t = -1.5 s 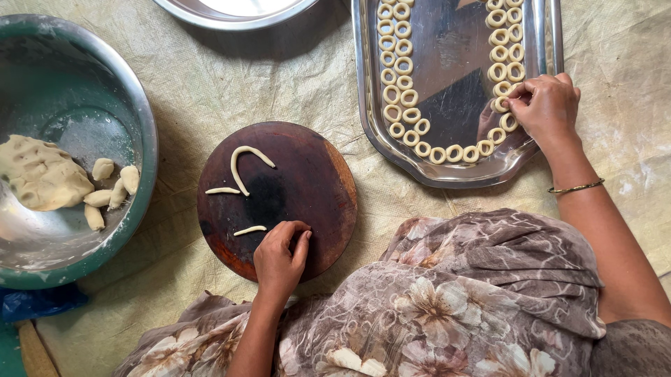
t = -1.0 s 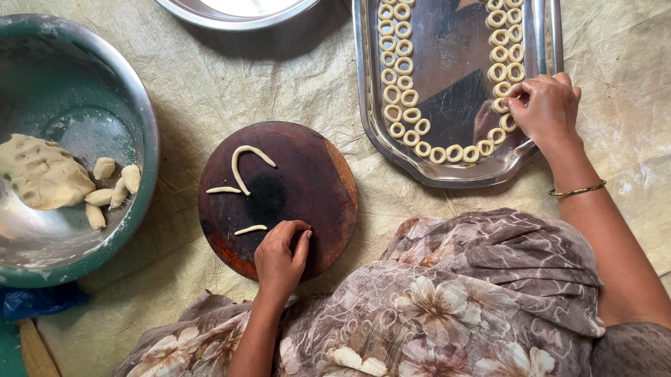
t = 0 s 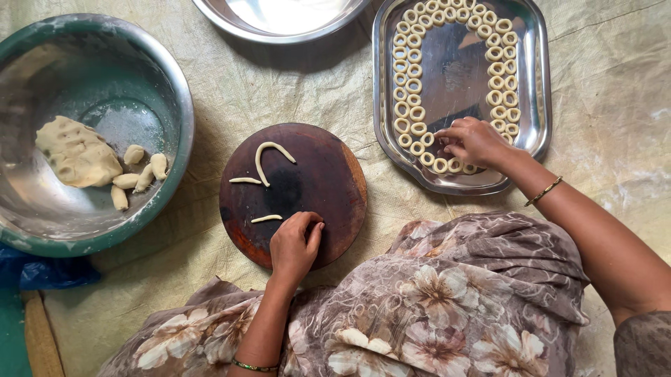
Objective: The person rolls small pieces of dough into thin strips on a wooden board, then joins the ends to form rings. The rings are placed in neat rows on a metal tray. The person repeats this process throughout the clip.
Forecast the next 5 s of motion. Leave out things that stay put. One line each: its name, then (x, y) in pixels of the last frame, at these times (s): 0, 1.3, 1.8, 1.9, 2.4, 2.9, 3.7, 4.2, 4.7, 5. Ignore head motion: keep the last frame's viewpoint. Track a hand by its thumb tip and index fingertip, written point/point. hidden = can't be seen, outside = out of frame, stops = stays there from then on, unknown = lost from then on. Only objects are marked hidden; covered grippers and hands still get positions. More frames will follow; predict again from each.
left hand: (320, 224)/(318, 222) (321, 220)/(318, 219) (320, 218)/(318, 218) (320, 218)/(317, 218) (320, 219)/(318, 219) (321, 219)/(317, 218) (347, 287)/(346, 282) (351, 308)/(338, 302) (341, 286)/(329, 271) (262, 249)/(257, 244)
right hand: (447, 148)/(438, 137) (426, 93)/(421, 78) (424, 90)/(418, 77) (425, 89)/(420, 79) (424, 90)/(419, 88) (429, 93)/(428, 87) (401, 155)/(402, 147) (382, 186)/(383, 175) (352, 220)/(351, 208) (308, 230)/(304, 217)

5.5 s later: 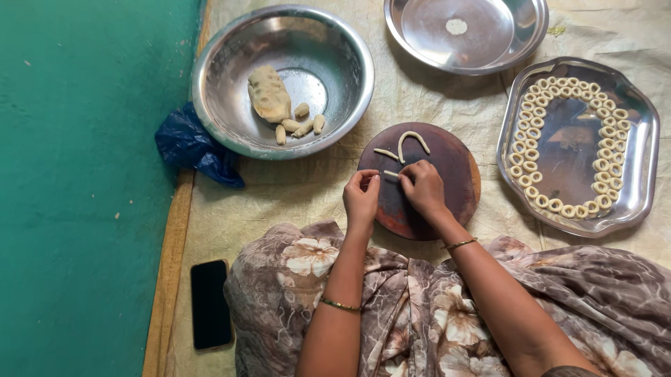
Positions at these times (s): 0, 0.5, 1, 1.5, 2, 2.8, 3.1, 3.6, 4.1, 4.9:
short dough strip: (391, 174) (388, 167) hidden hidden hidden (377, 184) (367, 190) (375, 184) (385, 186) (389, 175)
short dough strip: (386, 153) (386, 153) (386, 153) (386, 153) (386, 153) (395, 160) (396, 159) (375, 175) (384, 178) (386, 169)
left hand: (378, 178)/(379, 176) (376, 173)/(378, 168) (363, 164)/(366, 162) (352, 163)/(388, 146) (361, 167)/(400, 153) (338, 172)/(366, 162) (340, 171)/(360, 162) (342, 169)/(365, 156) (354, 164)/(372, 154) (357, 163)/(377, 152)
right hand: (400, 177)/(403, 175) (392, 158)/(394, 156) (386, 157)/(389, 154) (380, 153)/(396, 122) (388, 155)/(403, 122) (403, 165)/(411, 161) (402, 166)/(406, 167) (382, 186)/(389, 183) (414, 147)/(411, 145) (395, 173)/(399, 172)

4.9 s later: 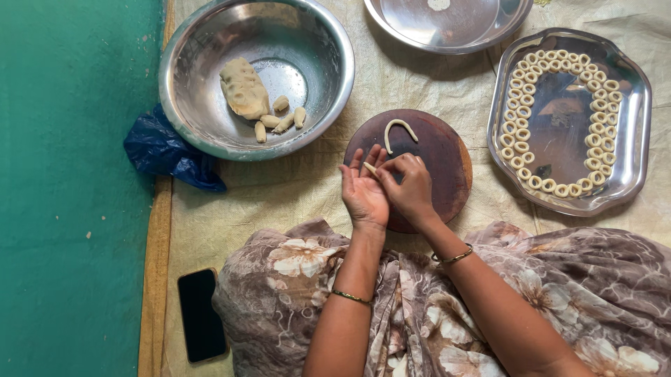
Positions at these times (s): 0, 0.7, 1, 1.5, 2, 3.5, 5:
left hand: (340, 166)/(360, 151) (349, 168)/(381, 141) (353, 168)/(396, 145) (348, 167)/(384, 142) (351, 167)/(389, 143) (385, 171)/(378, 166) (349, 168)/(396, 146)
right hand: (379, 173)/(384, 172) (362, 190)/(372, 152) (396, 145)/(406, 110) (384, 169)/(389, 131) (362, 187)/(382, 148) (400, 177)/(398, 170) (385, 168)/(400, 120)

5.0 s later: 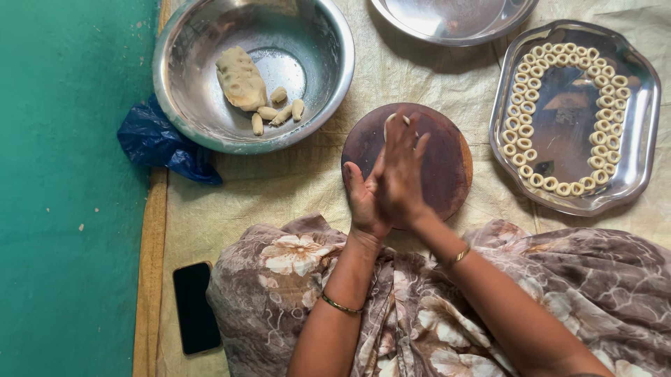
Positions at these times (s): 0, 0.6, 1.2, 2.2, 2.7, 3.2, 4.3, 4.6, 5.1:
short dough strip: hidden (402, 190) hidden (398, 184) (394, 187) (392, 190) (383, 176) (389, 178) (392, 181)
left hand: (343, 166)/(391, 143) (360, 176)/(417, 157) (350, 170)/(397, 151) (362, 170)/(416, 155) (355, 175)/(400, 155) (380, 174)/(388, 166) (376, 174)/(371, 173) (381, 174)/(381, 174) (385, 175)/(379, 172)
right hand: (379, 165)/(395, 117) (418, 151)/(438, 110) (389, 177)/(411, 135) (410, 149)/(436, 111) (360, 212)/(374, 164) (418, 161)/(418, 152) (400, 178)/(398, 174) (402, 174)/(400, 170) (405, 170)/(401, 167)

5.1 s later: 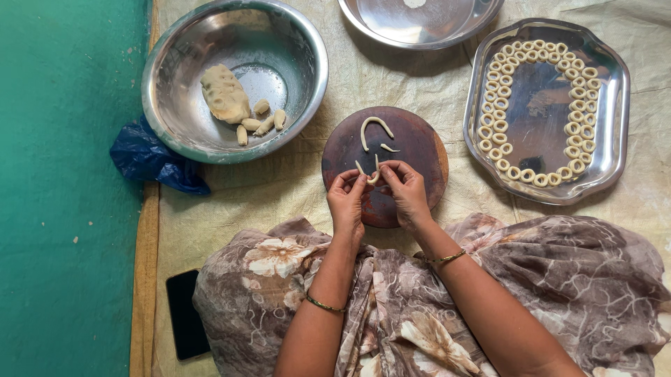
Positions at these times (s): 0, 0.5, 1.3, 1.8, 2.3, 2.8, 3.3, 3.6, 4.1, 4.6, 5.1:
short dough strip: (371, 181) (369, 181) (371, 179) (361, 175) (360, 171) (371, 172) (367, 175) (367, 171) (371, 171) (367, 178) (362, 173)
right hand: (382, 170)/(379, 167) (376, 175)/(375, 168) (383, 170)/(386, 159) (396, 159)/(400, 152) (392, 160)/(399, 149) (381, 168)/(385, 156) (375, 170)/(375, 165) (373, 171)/(371, 168) (375, 173)/(372, 160) (375, 178)/(371, 170) (376, 174)/(376, 166)

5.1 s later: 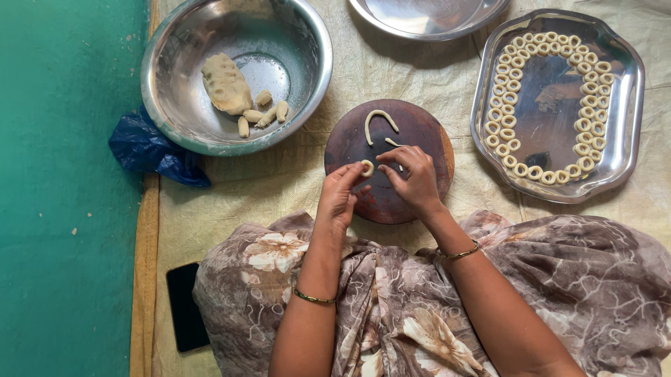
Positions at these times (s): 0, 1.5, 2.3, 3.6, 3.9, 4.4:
left hand: (360, 165)/(364, 167) (373, 164)/(382, 163) (370, 170)/(370, 171) (359, 164)/(366, 167) stops
right hand: (379, 169)/(380, 160) (380, 162)/(378, 160) (380, 164)/(374, 158) (384, 162)/(381, 149) (379, 169)/(371, 156) (378, 170)/(368, 153)

